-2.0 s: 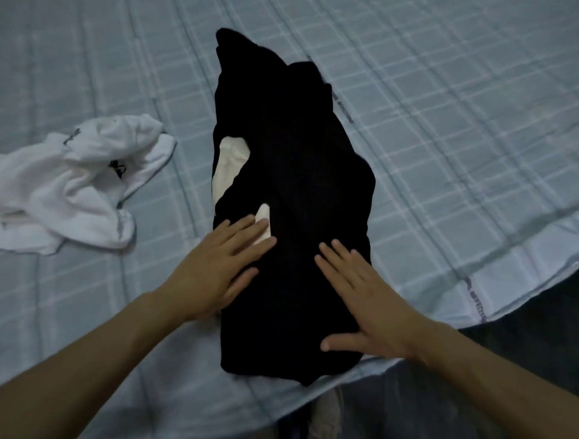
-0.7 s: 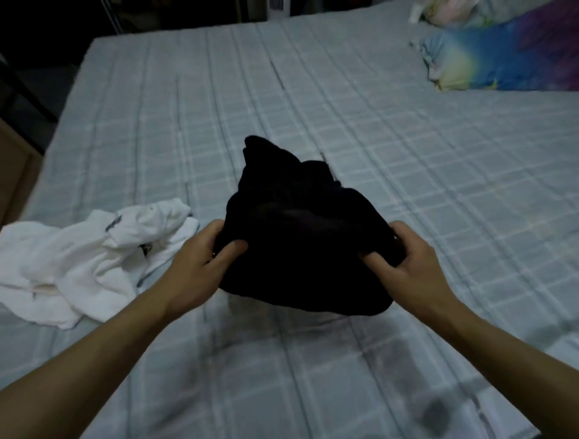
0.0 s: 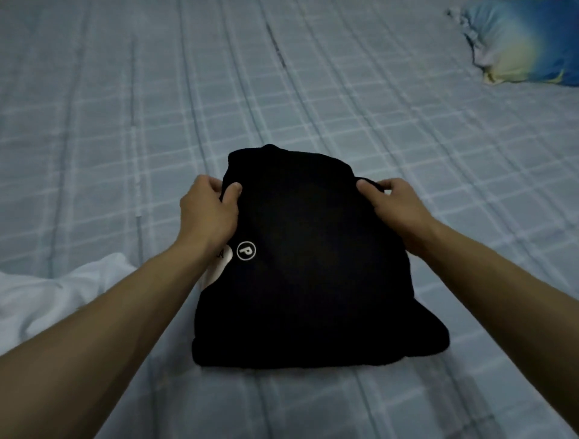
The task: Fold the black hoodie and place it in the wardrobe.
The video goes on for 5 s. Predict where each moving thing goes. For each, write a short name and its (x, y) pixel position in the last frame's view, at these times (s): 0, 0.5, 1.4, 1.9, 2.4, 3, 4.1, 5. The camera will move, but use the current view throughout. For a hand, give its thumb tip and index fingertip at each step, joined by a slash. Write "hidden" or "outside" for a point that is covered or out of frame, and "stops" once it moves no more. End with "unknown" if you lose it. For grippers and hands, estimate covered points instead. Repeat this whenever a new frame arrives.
black hoodie: (308, 262) (305, 266) (311, 250) (305, 228) hidden hidden hidden hidden
left hand: (233, 178)/(224, 187) (299, 227)/(296, 196) (255, 324)/(277, 284) (207, 338)/(252, 256) unknown
right hand: (356, 180)/(369, 185) (308, 236)/(317, 201) (335, 361)/(322, 281) (373, 358)/(346, 227) unknown

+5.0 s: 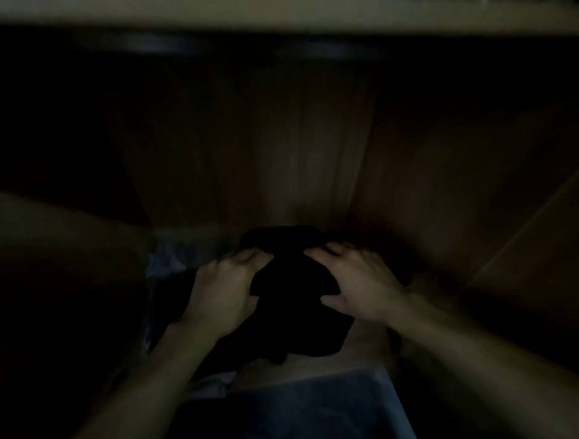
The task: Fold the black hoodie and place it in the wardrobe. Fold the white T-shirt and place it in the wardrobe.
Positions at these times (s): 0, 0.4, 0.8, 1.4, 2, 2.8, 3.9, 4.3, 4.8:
black hoodie: (291, 291) (307, 247) (298, 294) (301, 300) (294, 277) (294, 277) (294, 277) hidden hidden
left hand: (252, 303)/(269, 264) (284, 252)/(295, 225) (284, 350)/(292, 336) (306, 344)/(299, 315) (303, 351)/(289, 317) unknown
right hand: (316, 293)/(301, 242) (325, 259)/(321, 226) (320, 362)/(313, 327) (307, 337)/(313, 313) (319, 347)/(323, 315) unknown

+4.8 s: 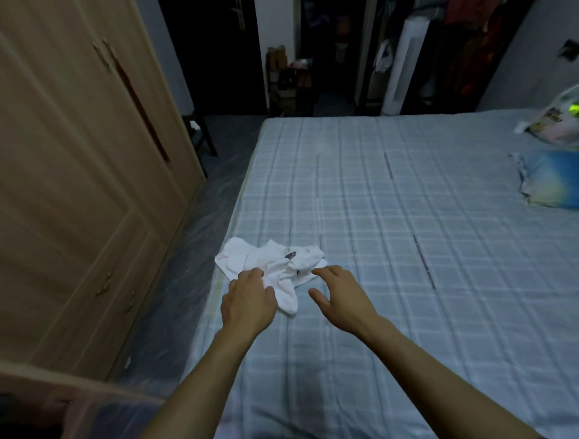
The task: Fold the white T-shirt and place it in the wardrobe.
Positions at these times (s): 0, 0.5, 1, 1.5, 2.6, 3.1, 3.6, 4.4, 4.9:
white long-sleeved T-shirt with mandala print: (275, 267) (275, 267) (275, 267) (272, 267) (369, 216) (507, 272) (550, 266) (492, 259) (459, 275)
left hand: (267, 285)/(261, 275) (270, 242)/(262, 237) (264, 240)/(260, 234) (275, 252)/(272, 246) (343, 170)/(347, 165) (456, 198)/(469, 195) (550, 248)/(534, 229) (503, 115)/(512, 117) (500, 142)/(507, 142)
right hand: (311, 289)/(312, 269) (317, 252)/(319, 236) (297, 247)/(300, 235) (299, 264)/(293, 257) (411, 171)/(410, 175) (573, 160)/(567, 178) outside (553, 151)/(556, 152) (479, 199)/(486, 182)

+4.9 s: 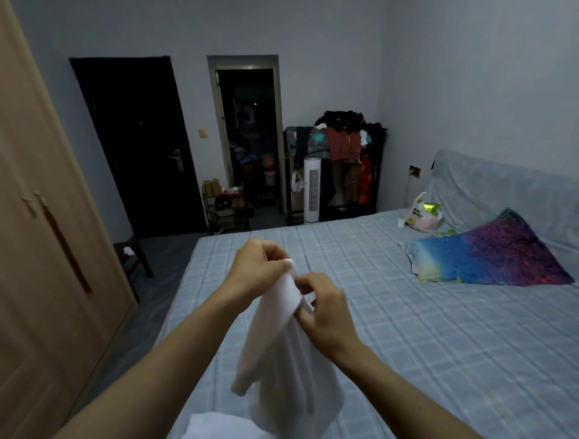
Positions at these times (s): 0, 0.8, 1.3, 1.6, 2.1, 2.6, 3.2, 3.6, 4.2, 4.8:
white long-sleeved T-shirt with mandala print: (289, 362) (302, 388) (317, 369) (316, 355) (288, 354) (271, 368) outside outside outside outside
left hand: (289, 262)/(292, 262) (315, 325)/(291, 274) (266, 329)/(267, 326) (252, 296)/(259, 291) (256, 245)/(261, 242) (211, 241)/(218, 239) (178, 430)/(184, 422) outside (282, 438)/(287, 434) outside
right hand: (290, 300)/(292, 287) (303, 286)/(305, 293) (334, 258)/(334, 266) (358, 249)/(359, 257) (350, 290)/(352, 294) (351, 366)/(343, 361) (365, 419)/(349, 413) outside outside outside

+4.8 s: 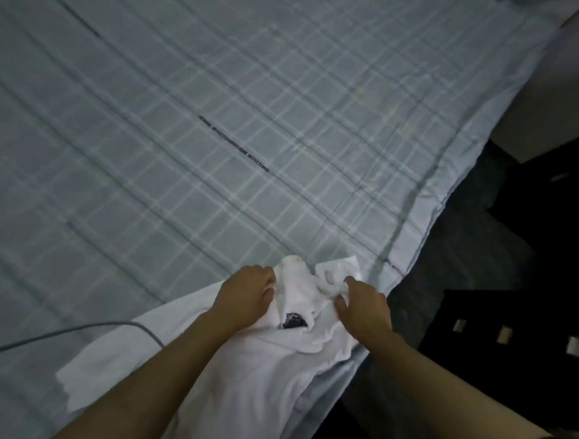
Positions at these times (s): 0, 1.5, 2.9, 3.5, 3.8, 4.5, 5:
white long-sleeved T-shirt with mandala print: (253, 362) (246, 324) hidden hidden hidden hidden hidden
left hand: (270, 286)/(271, 283) (247, 238)/(242, 229) unknown
right hand: (337, 291)/(342, 284) (250, 241)/(288, 236) unknown

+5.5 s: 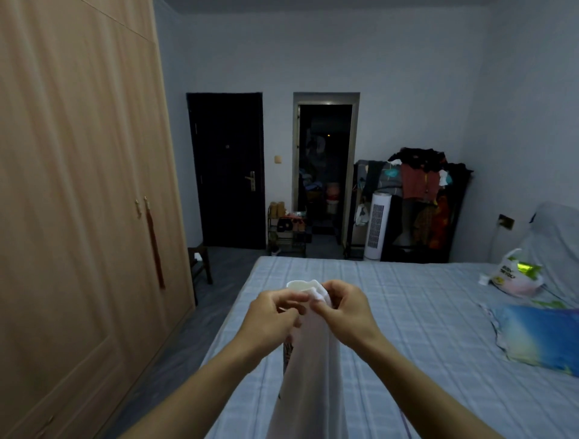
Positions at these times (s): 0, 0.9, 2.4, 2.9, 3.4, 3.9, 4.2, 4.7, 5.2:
white long-sleeved T-shirt with mandala print: (309, 380) (333, 368) (319, 396) (305, 390) (333, 297) (326, 310) (311, 417) outside outside
left hand: (296, 313)/(313, 299) (326, 300)/(326, 288) (281, 308)/(280, 301) (291, 311)/(283, 310) (304, 244)/(300, 243) (298, 299)/(293, 299) outside outside outside
right hand: (307, 297)/(312, 297) (355, 274)/(350, 267) (375, 355)/(380, 354) (371, 370)/(372, 368) (371, 270)/(368, 266) (363, 311)/(364, 312) outside outside outside

